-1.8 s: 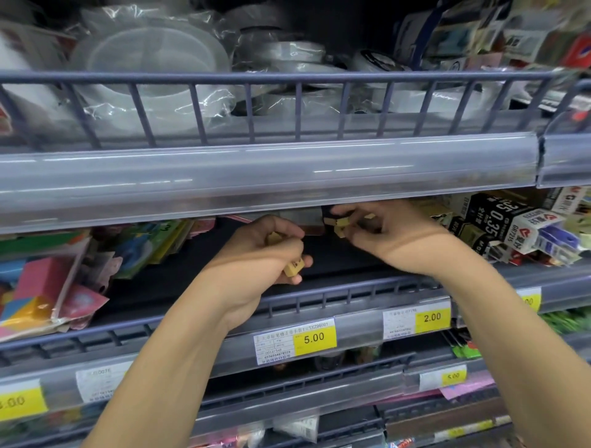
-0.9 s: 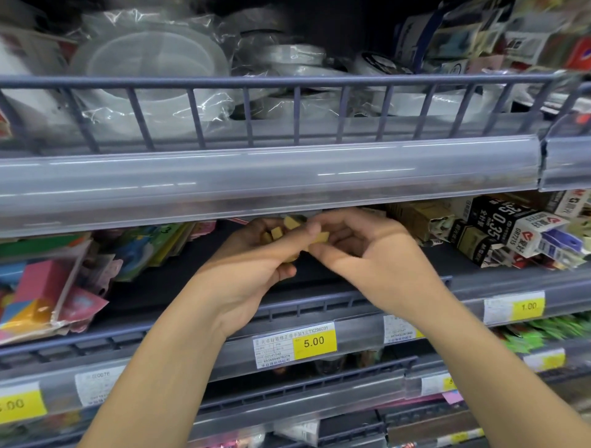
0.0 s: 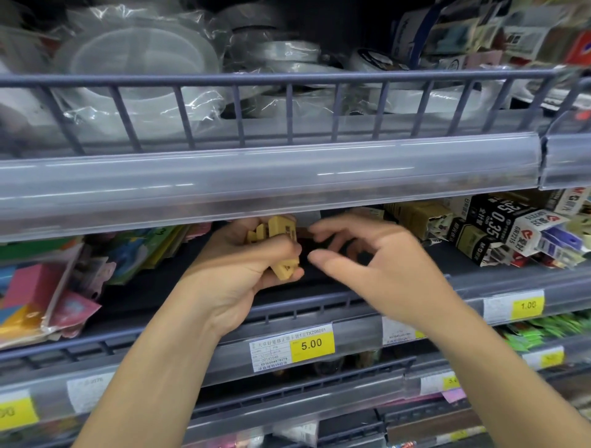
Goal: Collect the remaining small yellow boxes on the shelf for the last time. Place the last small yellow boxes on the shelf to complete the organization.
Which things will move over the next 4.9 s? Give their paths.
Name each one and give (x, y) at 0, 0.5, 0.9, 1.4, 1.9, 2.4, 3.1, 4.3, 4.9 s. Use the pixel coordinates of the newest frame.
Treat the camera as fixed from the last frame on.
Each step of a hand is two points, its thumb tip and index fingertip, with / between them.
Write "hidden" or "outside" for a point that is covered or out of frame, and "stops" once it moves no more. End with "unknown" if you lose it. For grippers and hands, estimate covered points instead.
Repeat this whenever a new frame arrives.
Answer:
bunch of small yellow boxes: (275, 245) (278, 245) (283, 244) (277, 247) (273, 252) (270, 252) (239, 383) outside hidden
small yellow box: (389, 231) (387, 231) (323, 231) (295, 240) (283, 237) (280, 237) (272, 374) outside hidden
small yellow box: (369, 214) (369, 214) (369, 215) (369, 216) (369, 217) (360, 228) (357, 348) outside outside
left hand: (299, 248)/(301, 227) (310, 240)/(302, 221) (308, 242)/(304, 222) (303, 255)/(305, 232) (303, 256)/(296, 230) (297, 247)/(294, 231) (283, 402)/(301, 353) outside unknown
right hand: (311, 256)/(307, 230) (387, 237)/(383, 234) (324, 256)/(321, 229) (293, 264)/(289, 224) (361, 226)/(361, 207) (363, 238)/(360, 219) (353, 372)/(345, 324) outside outside

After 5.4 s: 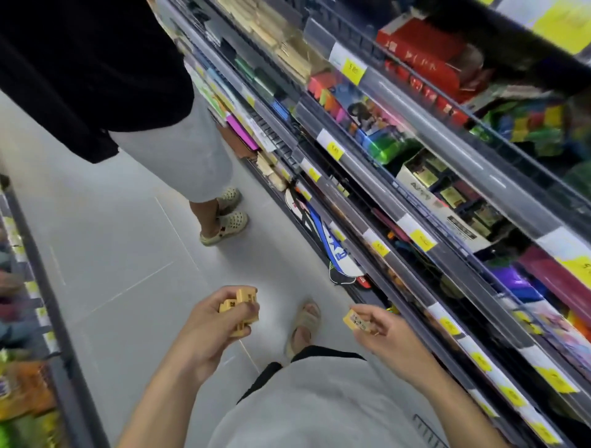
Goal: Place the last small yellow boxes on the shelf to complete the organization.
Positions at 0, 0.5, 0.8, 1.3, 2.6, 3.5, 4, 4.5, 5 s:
bunch of small yellow boxes: (238, 312) (249, 203) (274, 113) outside outside outside outside outside outside
small yellow box: (248, 301) (257, 195) (285, 110) outside outside outside outside outside outside
small yellow box: (359, 322) (338, 191) (349, 130) (469, 7) outside outside hidden hidden hidden
left hand: (259, 309)/(257, 294) (266, 205)/(267, 192) (297, 116)/(297, 109) outside outside outside outside outside outside
right hand: (355, 334)/(350, 312) (335, 202)/(330, 178) (352, 136)/(348, 127) outside outside outside outside outside outside

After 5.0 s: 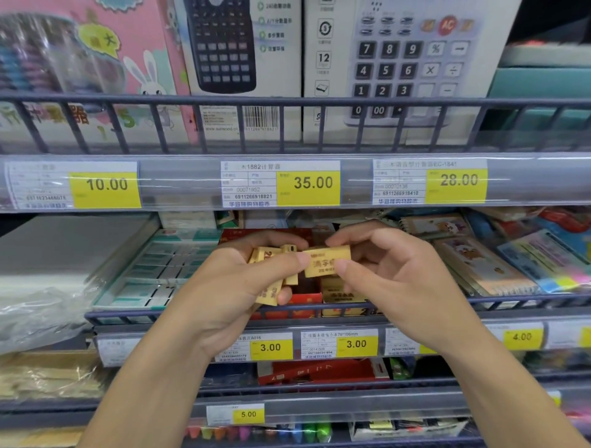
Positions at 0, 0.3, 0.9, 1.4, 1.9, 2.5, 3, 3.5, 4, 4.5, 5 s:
bunch of small yellow boxes: (272, 270) (266, 263) (273, 264) (280, 275) (281, 280) (290, 276) (288, 254) (285, 244) (292, 251) (283, 262) (282, 266)
small yellow box: (326, 260) (355, 259) (337, 293) hidden hidden hidden (340, 291) stops
small yellow box: hidden hidden hidden (316, 265) (327, 264) (361, 252) (374, 271) (368, 266) hidden hidden hidden
small yellow box: hidden hidden hidden hidden hidden hidden hidden hidden (303, 261) (322, 239) (322, 243)
left hand: (310, 263)/(308, 251) (295, 260)/(298, 248) (306, 258)/(305, 243) (333, 271)/(315, 253) (322, 278)/(322, 263) (334, 266)/(329, 256) (329, 243)/(307, 252) (303, 258)/(305, 248) (319, 229)/(331, 241) (307, 231)/(316, 245) (320, 254)/(322, 252)
right hand: (340, 265)/(331, 247) (361, 266)/(358, 251) (344, 292)/(345, 289) (318, 271)/(315, 253) (340, 278)/(339, 244) (369, 247)/(357, 229) (369, 266)/(365, 262) (367, 273)/(351, 262) (329, 268)/(323, 231) (322, 259)/(318, 224) (331, 252)/(324, 233)

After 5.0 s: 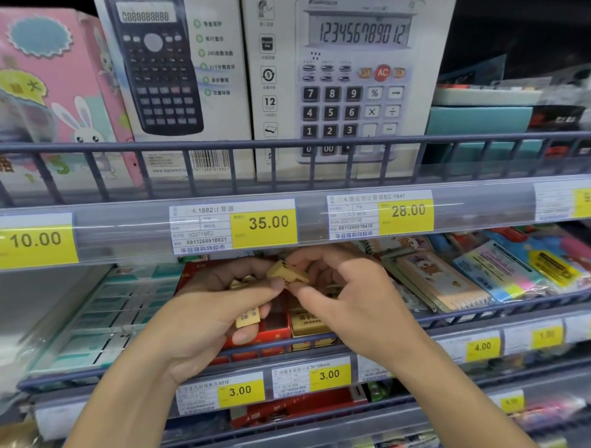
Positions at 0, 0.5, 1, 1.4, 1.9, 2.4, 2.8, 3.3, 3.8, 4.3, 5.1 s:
bunch of small yellow boxes: (246, 305) (249, 291) (260, 290) (264, 293) (254, 292) (254, 287) (252, 286) (253, 283) (260, 292) (257, 280) (254, 277)
small yellow box: (287, 273) (344, 289) (339, 305) hidden hidden hidden hidden (340, 306) stops
small yellow box: hidden hidden hidden (276, 294) (290, 294) (298, 284) (298, 283) (354, 265) (351, 273) hidden hidden
small yellow box: hidden hidden hidden hidden hidden hidden hidden hidden (275, 281) (282, 288) (328, 264)
left hand: (283, 290)/(287, 284) (264, 293)/(274, 287) (272, 276)/(289, 271) (283, 274)/(293, 273) (287, 284)/(287, 286) (299, 299)/(287, 295) (297, 291)/(287, 296) (262, 291)/(277, 275) (271, 267)/(279, 277) (276, 272)/(286, 285) (261, 284)/(276, 275)
right hand: (296, 284)/(288, 266) (343, 286)/(337, 276) (337, 313)/(330, 298) (330, 304)/(319, 278) (286, 311)/(287, 278) (305, 285)/(302, 270) (294, 303)/(297, 287) (353, 272)/(356, 264) (342, 277)/(338, 265) (284, 308)/(275, 269) (330, 284)/(325, 267)

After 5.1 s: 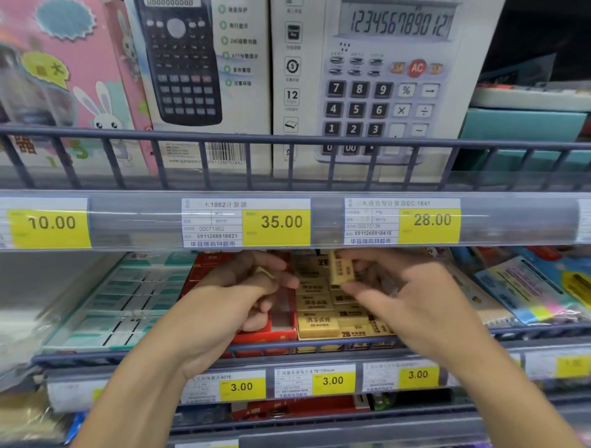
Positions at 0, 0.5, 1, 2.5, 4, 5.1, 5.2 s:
bunch of small yellow boxes: (264, 274) (275, 278) (293, 296) (291, 284) (354, 328) (360, 326) (360, 325)
small yellow box: (341, 268) (372, 301) hidden hidden hidden hidden hidden
left hand: (271, 282)/(286, 273) (283, 283)/(287, 270) (297, 294)/(300, 274) (296, 297)/(292, 270) (335, 323)/(335, 308) (332, 328)/(336, 307) (332, 327)/(337, 307)
right hand: (341, 289)/(337, 270) (369, 312)/(364, 296) (359, 296)/(353, 268) (299, 310)/(297, 285) (361, 323)/(362, 335) (372, 323)/(354, 320) (374, 323)/(355, 322)

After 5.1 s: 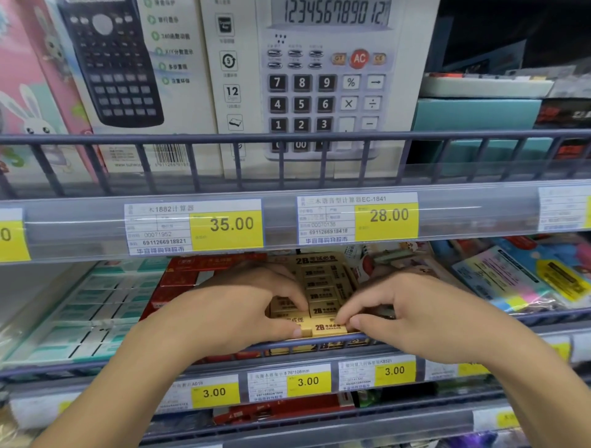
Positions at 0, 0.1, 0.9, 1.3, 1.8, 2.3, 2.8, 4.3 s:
left hand: (305, 328)/(311, 307) (305, 328)/(312, 307) (327, 306)/(339, 298) (324, 300)/(331, 274) (323, 293)/(326, 269) (203, 307)/(210, 270) (186, 293)/(204, 268) (142, 301)/(161, 264)
right hand: (343, 321)/(324, 320) (345, 322)/(326, 322) (341, 315)/(335, 277) (345, 296)/(337, 252) (338, 299)/(332, 263) (263, 295)/(254, 268) (223, 282)/(216, 265) (197, 287)/(227, 265)

